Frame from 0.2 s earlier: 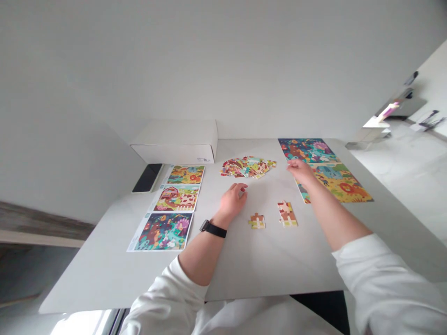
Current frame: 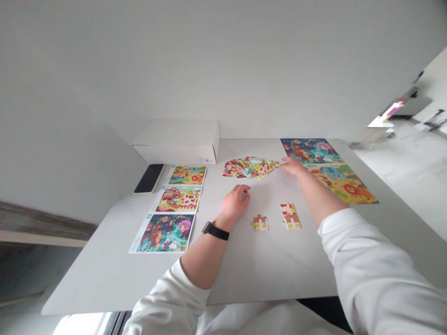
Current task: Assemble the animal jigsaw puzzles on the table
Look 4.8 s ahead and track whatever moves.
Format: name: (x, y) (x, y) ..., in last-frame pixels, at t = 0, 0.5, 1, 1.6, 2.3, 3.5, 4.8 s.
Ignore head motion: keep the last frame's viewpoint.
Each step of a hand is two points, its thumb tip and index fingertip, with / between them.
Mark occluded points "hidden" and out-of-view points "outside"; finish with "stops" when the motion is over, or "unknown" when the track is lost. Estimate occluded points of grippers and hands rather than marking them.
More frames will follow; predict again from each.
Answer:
yellow-green puzzle piece: (275, 165) (278, 163) (277, 186) (270, 196) (268, 196) (283, 197) (281, 189)
left hand: (246, 195)/(249, 190) (246, 195)/(250, 190) (251, 193)/(252, 191) (263, 196)/(256, 198) (261, 195)/(256, 200) (284, 244)/(287, 224) (284, 245)/(288, 225)
right hand: (276, 166)/(279, 161) (278, 166)/(283, 164) (280, 184)/(283, 180) (273, 194)/(273, 189) (274, 198)/(269, 192) (287, 198)/(282, 195) (287, 191)/(279, 188)

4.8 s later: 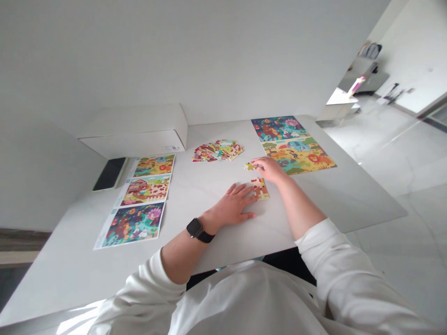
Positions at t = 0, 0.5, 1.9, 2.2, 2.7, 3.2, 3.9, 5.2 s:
brown puzzle piece with white fence: hidden hidden (234, 155) (240, 161) (242, 168) (231, 178) (233, 178) (230, 174)
pink and red puzzle piece: hidden hidden hidden hidden hidden hidden (198, 160) (207, 168)
left hand: (255, 216)/(259, 198) (258, 223)/(260, 202) (237, 189)/(231, 191) (237, 188)/(232, 186) (231, 183)/(230, 178) (224, 183)/(230, 176) (193, 167)/(195, 167) (225, 176)/(223, 181)
right hand: (259, 168)/(251, 167) (258, 169)/(250, 168) (234, 159)/(235, 155) (240, 166)/(240, 157) (245, 173)/(244, 163) (235, 184)/(228, 172) (237, 183)/(231, 172) (238, 179)/(235, 167)

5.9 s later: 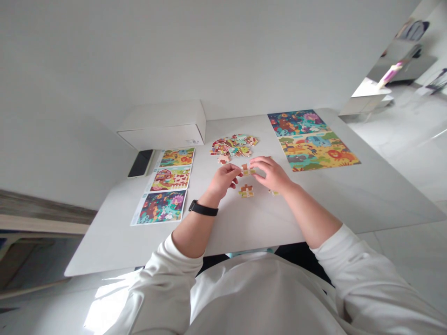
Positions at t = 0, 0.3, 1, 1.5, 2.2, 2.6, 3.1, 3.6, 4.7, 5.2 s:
brown puzzle piece with white fence: (247, 169) (251, 173) (259, 190) (259, 190) (263, 192) stops
brown and green fence puzzle piece: (246, 192) (246, 192) (248, 193) (248, 192) (251, 194) stops
left hand: (242, 171)/(239, 173) (245, 175)/(242, 176) (248, 187)/(243, 187) (250, 188)/(243, 187) (251, 197)/(261, 193) (253, 197)/(261, 195) (255, 197)/(262, 196) (254, 196)/(260, 195) (254, 199)/(257, 201) (254, 194)/(256, 196)
right hand: (255, 174)/(247, 169) (258, 178)/(251, 174) (265, 193)/(257, 189) (265, 194)/(259, 191) (271, 194)/(262, 190) (276, 185)/(269, 180) (270, 188)/(271, 181) (268, 189)/(271, 180) (270, 193)/(270, 184) (269, 193)/(270, 188)

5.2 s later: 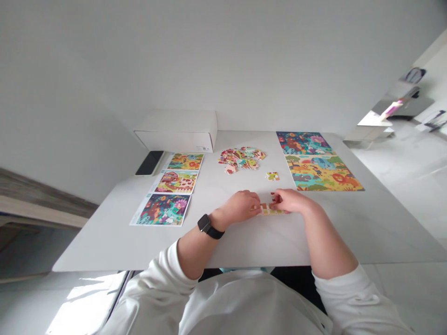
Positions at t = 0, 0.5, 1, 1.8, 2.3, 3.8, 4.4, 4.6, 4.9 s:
cow-spotted puzzle piece: (261, 154) (261, 154) (261, 154) (262, 155) (253, 177) (279, 183) (277, 186) stops
left hand: (258, 208)/(259, 210) (234, 168)/(230, 181) (227, 164)/(228, 177) (229, 165)/(231, 175) (252, 178)/(246, 184) (271, 213)/(279, 206) (271, 216)/(281, 211) (271, 217)/(281, 212) (270, 218)/(280, 214)
right hand: (272, 208)/(274, 203) (267, 188)/(270, 190) (272, 172)/(272, 170) (266, 160)/(266, 153) (261, 185)/(257, 171) (277, 183)/(277, 179) (277, 186)/(275, 183) stops

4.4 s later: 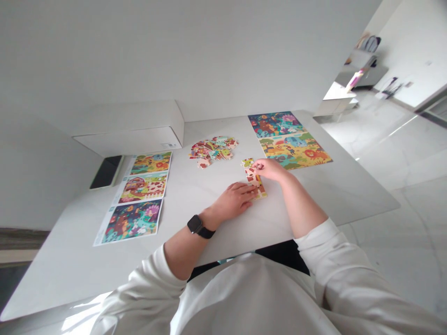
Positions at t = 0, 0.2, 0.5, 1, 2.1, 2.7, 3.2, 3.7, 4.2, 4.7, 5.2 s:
yellow-green puzzle piece: (247, 163) (247, 163) (247, 163) (247, 163) (248, 168) (249, 171) stops
left hand: (251, 203)/(260, 196) (251, 204)/(259, 197) (250, 205)/(259, 200) (252, 202)/(256, 186) (253, 206)/(257, 191) (254, 210)/(257, 194) (254, 210)/(258, 193) (229, 179)/(233, 178) (198, 158)/(204, 171) (204, 161)/(207, 175) (202, 160)/(208, 172)
right hand: (255, 172)/(252, 170) (255, 173)/(252, 170) (255, 175)/(252, 171) (254, 162)/(248, 158) (254, 166)/(248, 163) (252, 171)/(246, 169) (249, 174)/(245, 169) (249, 170)/(247, 167) (246, 160)/(244, 155) (230, 140)/(227, 138) (225, 142)/(227, 139)

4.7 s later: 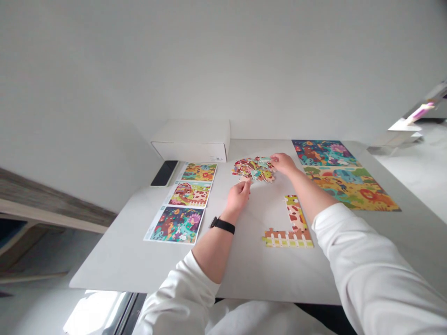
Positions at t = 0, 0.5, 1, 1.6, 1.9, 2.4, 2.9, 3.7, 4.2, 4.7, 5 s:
pale blue puzzle piece: (272, 161) (267, 162) (285, 186) (273, 198) (272, 195) (271, 194) (274, 195) (290, 186) (287, 188) stops
left hand: (249, 180)/(248, 194) (248, 179)/(250, 191) (246, 176)/(249, 182) (276, 198)/(264, 197) (271, 194)/(263, 197) (270, 193)/(262, 198) (274, 195)/(264, 198) (295, 243)/(303, 226) stops
right hand: (272, 161)/(270, 159) (267, 162)/(269, 160) (288, 184)/(293, 184) (279, 194)/(280, 191) (275, 198)/(276, 191) (275, 198)/(276, 190) (278, 198)/(277, 190) (294, 188)/(293, 182) (291, 188)/(288, 182) (293, 189)/(286, 185) (296, 195)/(284, 192)

